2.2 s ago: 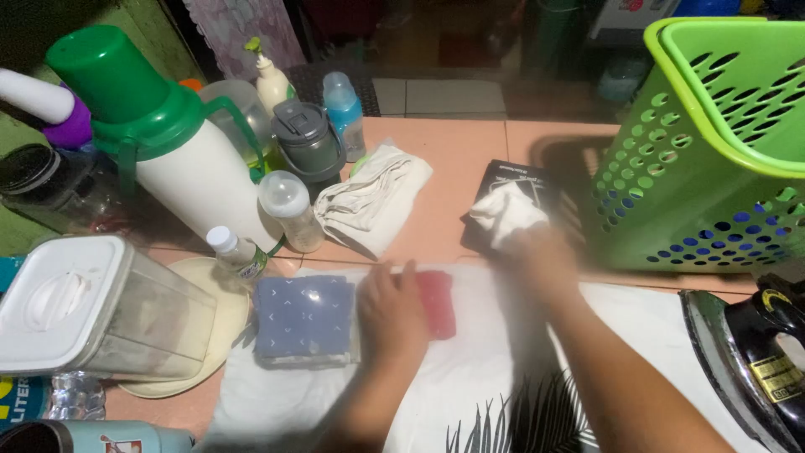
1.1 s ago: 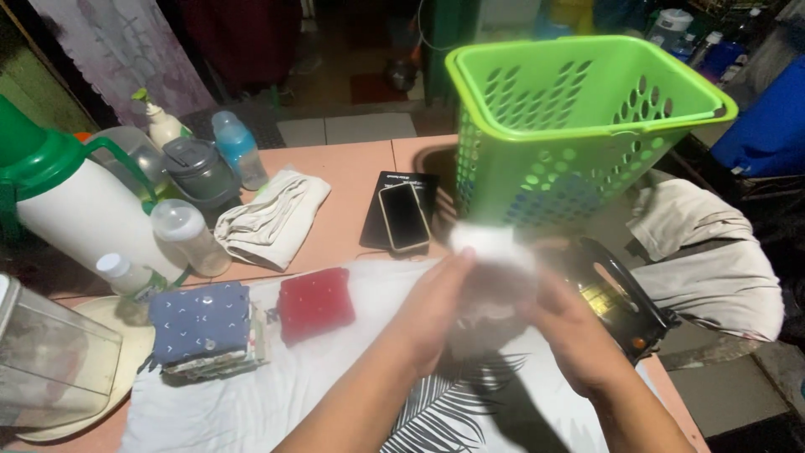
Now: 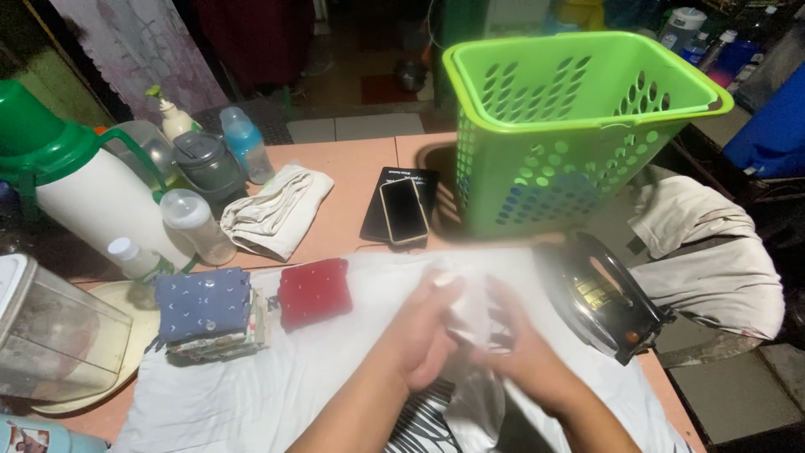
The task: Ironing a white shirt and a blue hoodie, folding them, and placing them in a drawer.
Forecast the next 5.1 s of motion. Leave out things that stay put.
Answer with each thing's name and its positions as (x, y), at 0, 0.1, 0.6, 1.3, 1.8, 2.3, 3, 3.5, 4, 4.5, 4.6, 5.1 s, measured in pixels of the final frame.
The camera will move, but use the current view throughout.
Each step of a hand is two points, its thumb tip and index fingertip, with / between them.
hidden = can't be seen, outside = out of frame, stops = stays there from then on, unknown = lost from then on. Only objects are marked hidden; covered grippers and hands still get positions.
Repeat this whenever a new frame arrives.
small white shirt: (473, 342) (470, 348) (488, 277) (453, 253) (455, 249) (435, 336) stops
black and chrome iron: (601, 297) (601, 297) (601, 297) (601, 297) (601, 297) (601, 297) (583, 286) (476, 310) (425, 284) (463, 299) (492, 301) (576, 317)
left hand: (457, 282)/(461, 267) (478, 289)/(483, 281) (416, 197)/(415, 189) (361, 143)/(362, 159) (356, 241)/(353, 224) outside (373, 325)/(362, 306) (364, 306)/(361, 293) (371, 324)/(367, 308) (368, 329)/(369, 316) (368, 329)/(368, 318) (368, 338)/(353, 312)
right hand: (471, 352)/(489, 282) (470, 351)/(490, 279) (590, 272)/(592, 267) (556, 239)/(546, 225) (592, 284)/(577, 249) (565, 389)/(553, 379) (567, 275)/(601, 270) (464, 304)/(481, 288) (406, 277)/(426, 273) (456, 287)/(476, 282) (478, 292)/(503, 283) (556, 304)/(592, 298)

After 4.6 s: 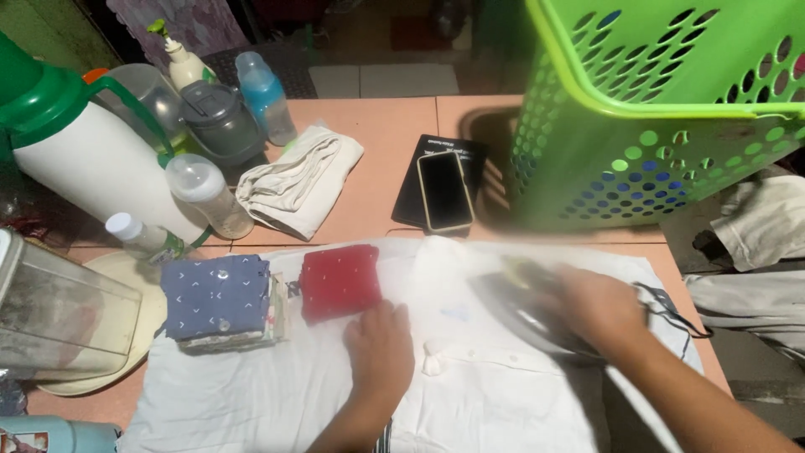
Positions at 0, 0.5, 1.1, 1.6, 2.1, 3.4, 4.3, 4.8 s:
small white shirt: (484, 362) (484, 362) (484, 362) (484, 362) (484, 362) (484, 362) (506, 360) (532, 402)
black and chrome iron: (541, 308) (648, 351) outside outside outside (675, 340) (703, 371) (703, 371)
left hand: (399, 332)/(399, 319) (398, 344)/(383, 313) (381, 364)/(368, 330) (366, 347)/(367, 333) (383, 364)/(387, 351) outside/(428, 440) (411, 417)/(417, 394) (391, 298)/(406, 283)
right hand: (532, 304)/(561, 294) (625, 327)/(669, 322) (509, 442)/(526, 393) outside/(456, 446) (492, 451)/(497, 399) (649, 304)/(698, 289) (616, 441)/(593, 411) (657, 325)/(648, 308)

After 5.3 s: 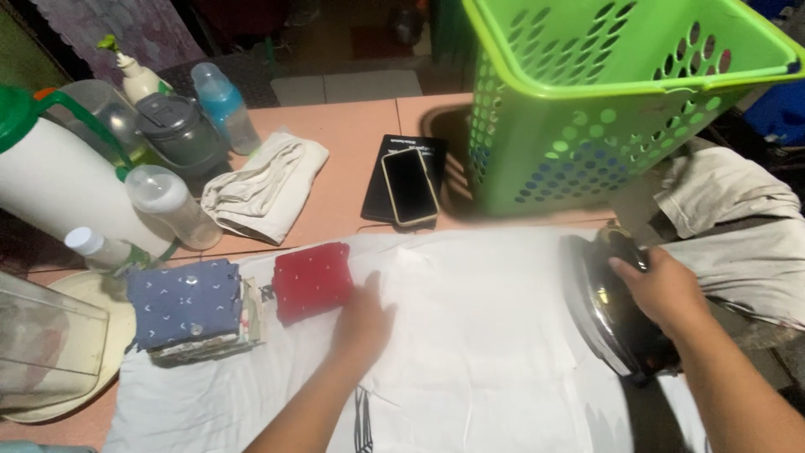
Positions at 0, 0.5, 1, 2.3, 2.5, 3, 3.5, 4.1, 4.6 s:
black and chrome iron: (623, 302) (549, 323) (419, 269) (497, 317) (425, 314) (543, 317) (545, 404) outside (540, 426)
left hand: (393, 308)/(375, 274) (381, 313)/(372, 294) (370, 318)/(359, 303) (357, 330)/(354, 334) (347, 328)/(340, 326) (343, 334)/(337, 328) (369, 388)/(333, 356) (357, 381)/(337, 344) (367, 378)/(345, 350)
right hand: (611, 267)/(642, 257) (540, 323)/(564, 294) (406, 265)/(433, 263) (489, 323)/(500, 291) (413, 327)/(421, 299) (519, 302)/(548, 287) (564, 412)/(572, 372) outside (530, 436)/(557, 410)

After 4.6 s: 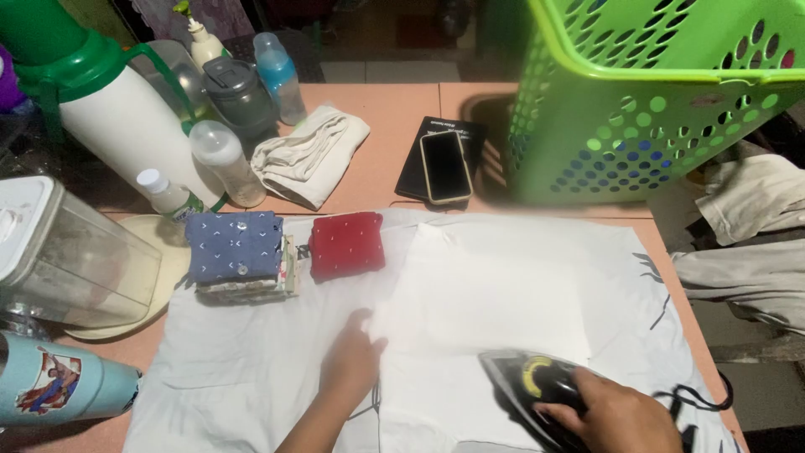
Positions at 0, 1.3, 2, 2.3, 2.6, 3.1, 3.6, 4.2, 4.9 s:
small white shirt: (484, 327) (484, 327) (484, 327) (484, 327) (484, 327) (484, 327) (486, 295) (481, 287) (481, 283)
black and chrome iron: (547, 400) (604, 308) (624, 273) (631, 273) (640, 271) stops
left hand: (383, 342)/(365, 314) (373, 340)/(368, 316) (366, 387)/(395, 367) (362, 393)/(401, 386) (369, 399)/(398, 384) (381, 401)/(395, 382) (392, 301)/(393, 307) (409, 306)/(398, 290) (433, 245)/(420, 217)
right hand: (535, 410)/(566, 391) (581, 277)/(616, 285) (604, 232)/(648, 237) (622, 232)/(660, 225) (626, 252)/(657, 223) (551, 427)/(544, 407) (568, 323)/(573, 331) (567, 333)/(574, 317) (550, 277)/(555, 287)

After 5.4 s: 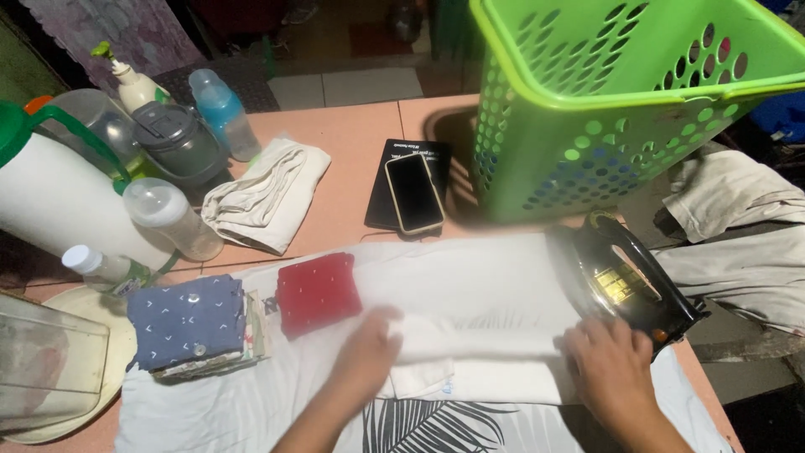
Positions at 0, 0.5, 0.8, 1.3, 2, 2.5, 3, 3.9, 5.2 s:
small white shirt: (475, 359) (469, 368) (490, 370) (496, 372) (523, 365) (523, 365) (511, 355) (506, 347) (329, 347)
left hand: (395, 336)/(396, 315) (398, 365)/(391, 326) (397, 355)/(373, 340) (445, 351)/(429, 358) (459, 341)/(459, 356) (447, 347)/(441, 331) (473, 338)/(466, 334) (486, 318)/(471, 336) (340, 343)/(330, 329)
right hand: (568, 360)/(562, 342) (547, 385)/(547, 369) (442, 400)/(448, 355) (412, 420)/(433, 354) (462, 418)/(465, 372) (424, 418)/(459, 352) (483, 377)/(500, 358) (498, 371)/(513, 338) (361, 323)/(365, 319)

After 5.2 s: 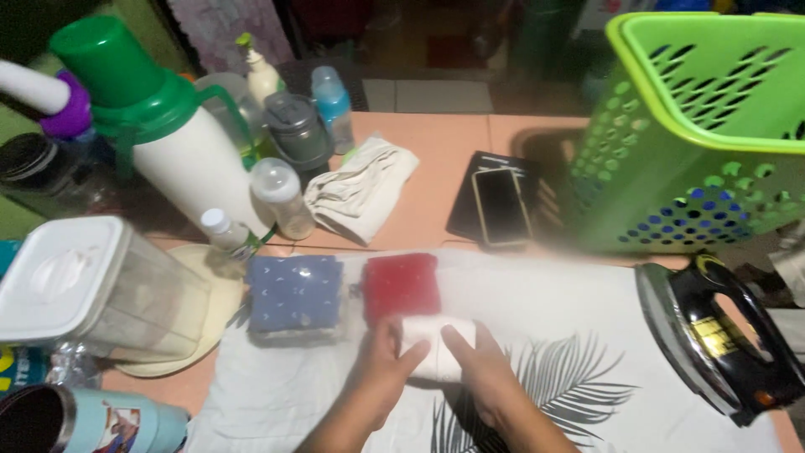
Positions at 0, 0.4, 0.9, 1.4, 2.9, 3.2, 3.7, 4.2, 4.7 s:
small white shirt: (436, 346) (409, 344) (406, 350) (404, 351) (300, 275) (283, 282) (313, 284) (314, 301) (303, 375)
stack of folded clothes with blue patterned top: (296, 298) (296, 298) (296, 298) (296, 298) (296, 298) (296, 298) (310, 325) (317, 341) (313, 424)
left hand: (428, 344)/(415, 327) (401, 356)/(388, 326) (384, 332)/(382, 336) (374, 328)/(369, 327) (276, 269)/(260, 261) (248, 315)/(232, 334) (262, 336)/(306, 338) (257, 330)/(299, 311) (253, 414)/(288, 365)
right hand: (448, 328)/(444, 325) (440, 325)/(444, 325) (425, 322)/(423, 326) (427, 325)/(435, 330) (315, 243)/(338, 237) (298, 253)/(301, 242) (278, 281)/(294, 246) (313, 295)/(298, 295) (262, 380)/(292, 346)

